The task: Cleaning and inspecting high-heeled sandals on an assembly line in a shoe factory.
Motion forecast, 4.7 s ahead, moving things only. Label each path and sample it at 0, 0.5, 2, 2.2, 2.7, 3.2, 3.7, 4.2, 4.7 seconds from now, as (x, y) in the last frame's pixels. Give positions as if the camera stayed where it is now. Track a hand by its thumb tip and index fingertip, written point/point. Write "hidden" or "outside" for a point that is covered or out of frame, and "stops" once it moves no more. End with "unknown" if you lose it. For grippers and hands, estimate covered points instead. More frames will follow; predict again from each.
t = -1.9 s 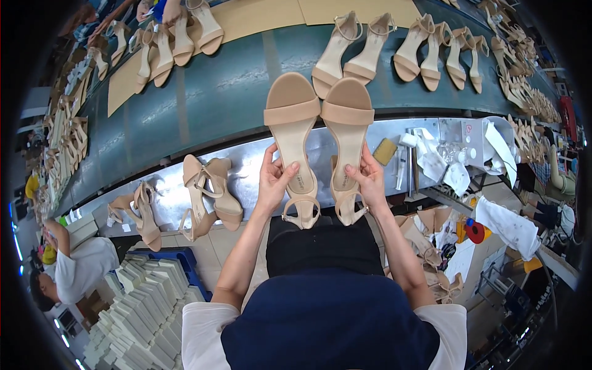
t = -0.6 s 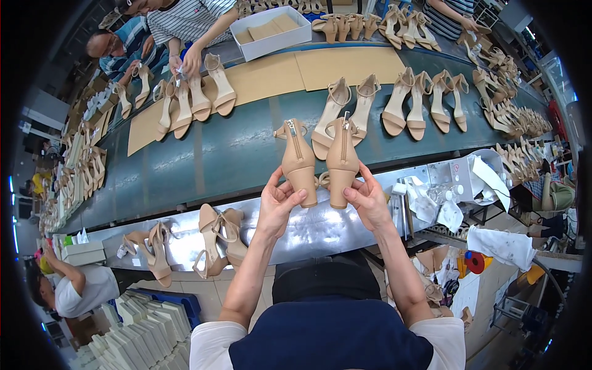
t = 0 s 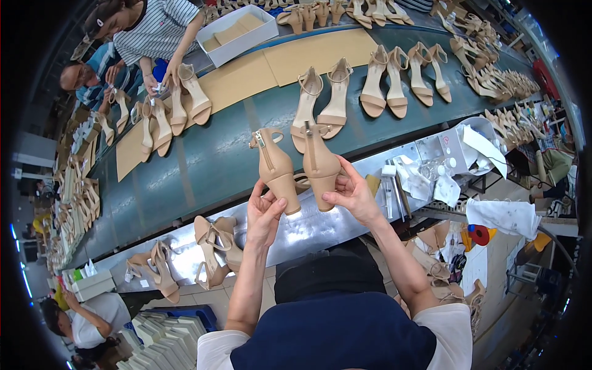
beige high-heeled sandal: (277, 171) (276, 183) (280, 227) (282, 223) (296, 196) (325, 213) stops
beige high-heeled sandal: (320, 166) (314, 176) (338, 213) (339, 210) (358, 215) (492, 311) (505, 274) (470, 309) (423, 282)
left hand: (286, 201)/(273, 173) (286, 216)/(267, 185) (284, 222)/(302, 213) (284, 219)/(304, 209) (284, 210)/(300, 207) (239, 176)/(244, 171) (368, 217)/(371, 209) (443, 298)/(465, 277) (392, 299)/(406, 283)
right hand: (325, 195)/(332, 157) (320, 208)/(326, 165) (348, 213)/(321, 209) (354, 210)/(328, 205) (368, 224)/(346, 212) (494, 311)/(493, 302) (509, 274)/(507, 265) (475, 302)/(472, 298) (422, 269)/(413, 269)

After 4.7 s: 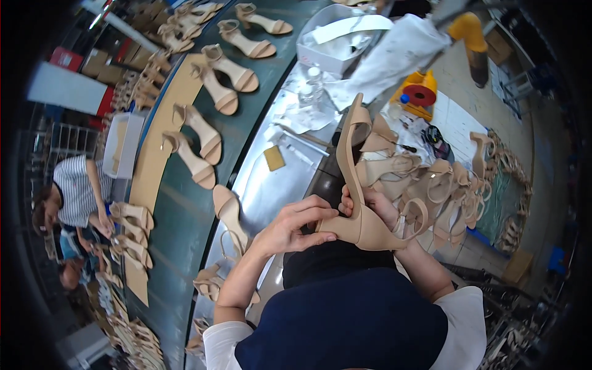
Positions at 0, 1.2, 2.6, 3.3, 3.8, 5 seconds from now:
beige high-heeled sandal: (231, 222) (241, 203) (237, 231) stops
beige high-heeled sandal: (359, 199) (265, 174) (248, 204) stops
beige high-heeled sandal: (479, 153) (479, 153) (479, 153) (482, 148) (509, 156) (435, 162)
left hand: (334, 241)/(335, 216) (245, 236)/(242, 220) (237, 249)/(245, 243) (253, 271)/(260, 271) (330, 222)/(328, 217) (361, 174)/(368, 167)
right hand: (355, 185)/(345, 194) (272, 204)/(262, 178) (298, 217)/(298, 208) (475, 164)/(475, 158) (503, 200)/(507, 185) (440, 216)/(445, 197)

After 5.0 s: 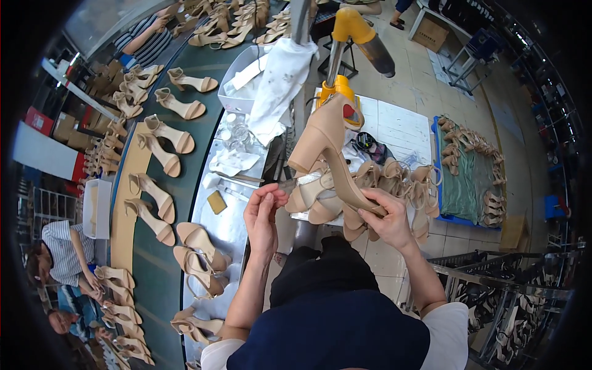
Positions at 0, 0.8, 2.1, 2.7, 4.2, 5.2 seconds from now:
beige high-heeled sandal: (335, 162) (268, 197) (245, 224) (248, 217) (261, 222) (226, 248)
left hand: (269, 194)/(276, 186) (234, 210)/(243, 195) (212, 239)/(225, 221) (214, 236)/(226, 218) (223, 226)/(231, 217) (210, 218)/(203, 212)
right hand: (362, 212)/(362, 192) (324, 223)/(324, 190) (308, 209)/(305, 200) (302, 217)/(303, 197) (288, 231)/(294, 228) (265, 265)/(264, 260)

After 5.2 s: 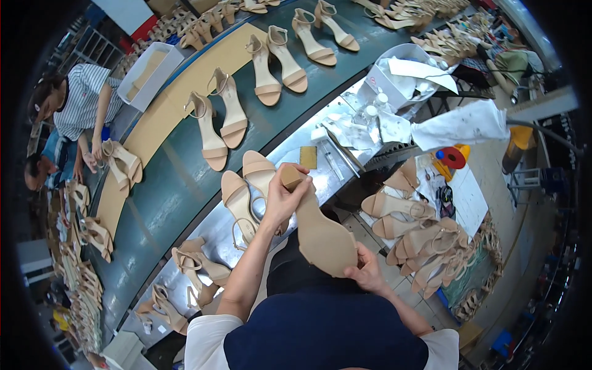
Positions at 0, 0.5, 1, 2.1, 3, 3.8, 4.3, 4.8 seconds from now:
yellow rubber cleaning block: (308, 157) (313, 165) (320, 178) (319, 167) (331, 177) (330, 184) (316, 173) (301, 167)
left hand: (311, 183)/(304, 171) (312, 185)/(304, 182) (318, 182)/(311, 173) (333, 191)/(326, 179) (328, 197)/(325, 180) (327, 199)/(323, 186) (331, 197)/(324, 186) (299, 189)/(311, 186)
right hand: (348, 266)/(343, 257) (299, 161)/(307, 152) (319, 169)/(322, 159) (320, 169)/(327, 156) (326, 178)/(333, 162) (329, 185)/(333, 171) (323, 176)/(327, 164) (317, 175)/(317, 163)

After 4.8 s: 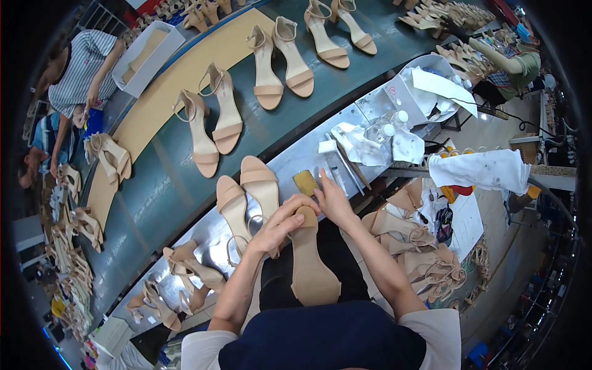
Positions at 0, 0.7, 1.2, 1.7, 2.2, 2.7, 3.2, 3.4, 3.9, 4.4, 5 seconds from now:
beige high-heeled sandal: (310, 259) (314, 257) (317, 257) (318, 257) (321, 259) (324, 259) (326, 260) (329, 262) (324, 265) (327, 262) (334, 264)
white wiping cloth: (361, 145) (368, 181) (389, 181) (379, 168) (365, 184) (366, 231) (373, 243) (377, 246) (375, 244) (388, 252) (394, 263)
left hand: (305, 220)/(318, 212) (317, 227)/(324, 215) (332, 216)/(322, 208) (330, 213)/(321, 209) (338, 219)/(328, 208) (339, 218)/(331, 172) (344, 222)/(339, 170) (345, 221)/(344, 171) (345, 219)/(347, 163) (353, 219)/(362, 164) (353, 229)/(368, 174)
right hand: (322, 187)/(324, 174) (384, 176)/(385, 163) (395, 154)/(394, 141) (383, 139)/(381, 130) (374, 159)/(370, 146) (334, 215)/(328, 204) (341, 220)/(340, 210) (340, 221)/(341, 211) (334, 214)/(338, 206) (352, 222)/(352, 214) (361, 226)/(354, 217)

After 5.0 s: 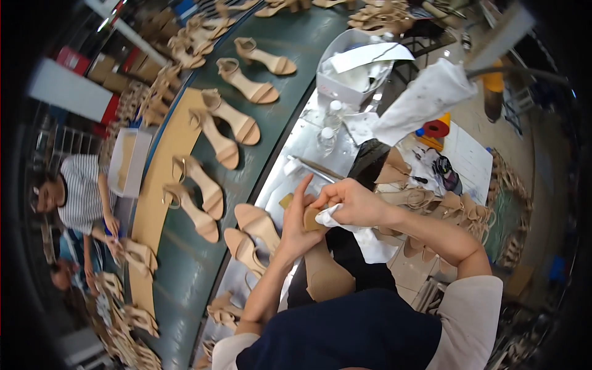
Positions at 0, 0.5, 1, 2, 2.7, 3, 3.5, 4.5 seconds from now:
white wiping cloth: (361, 236) (348, 238) (347, 237) (333, 253) (339, 251) (336, 244) (348, 246) (343, 243)
left hand: (328, 224)/(311, 175) (326, 225)/(301, 180) (325, 224)/(302, 180) (318, 231)/(296, 182) (321, 235)/(301, 187) (323, 235)/(305, 188) (325, 235)/(308, 188) (327, 235)/(310, 189)
right hand: (323, 218)/(315, 215) (316, 217)/(310, 215) (315, 219)/(311, 216) (314, 225)/(304, 217) (316, 232)/(308, 222) (317, 229)/(311, 219) stops

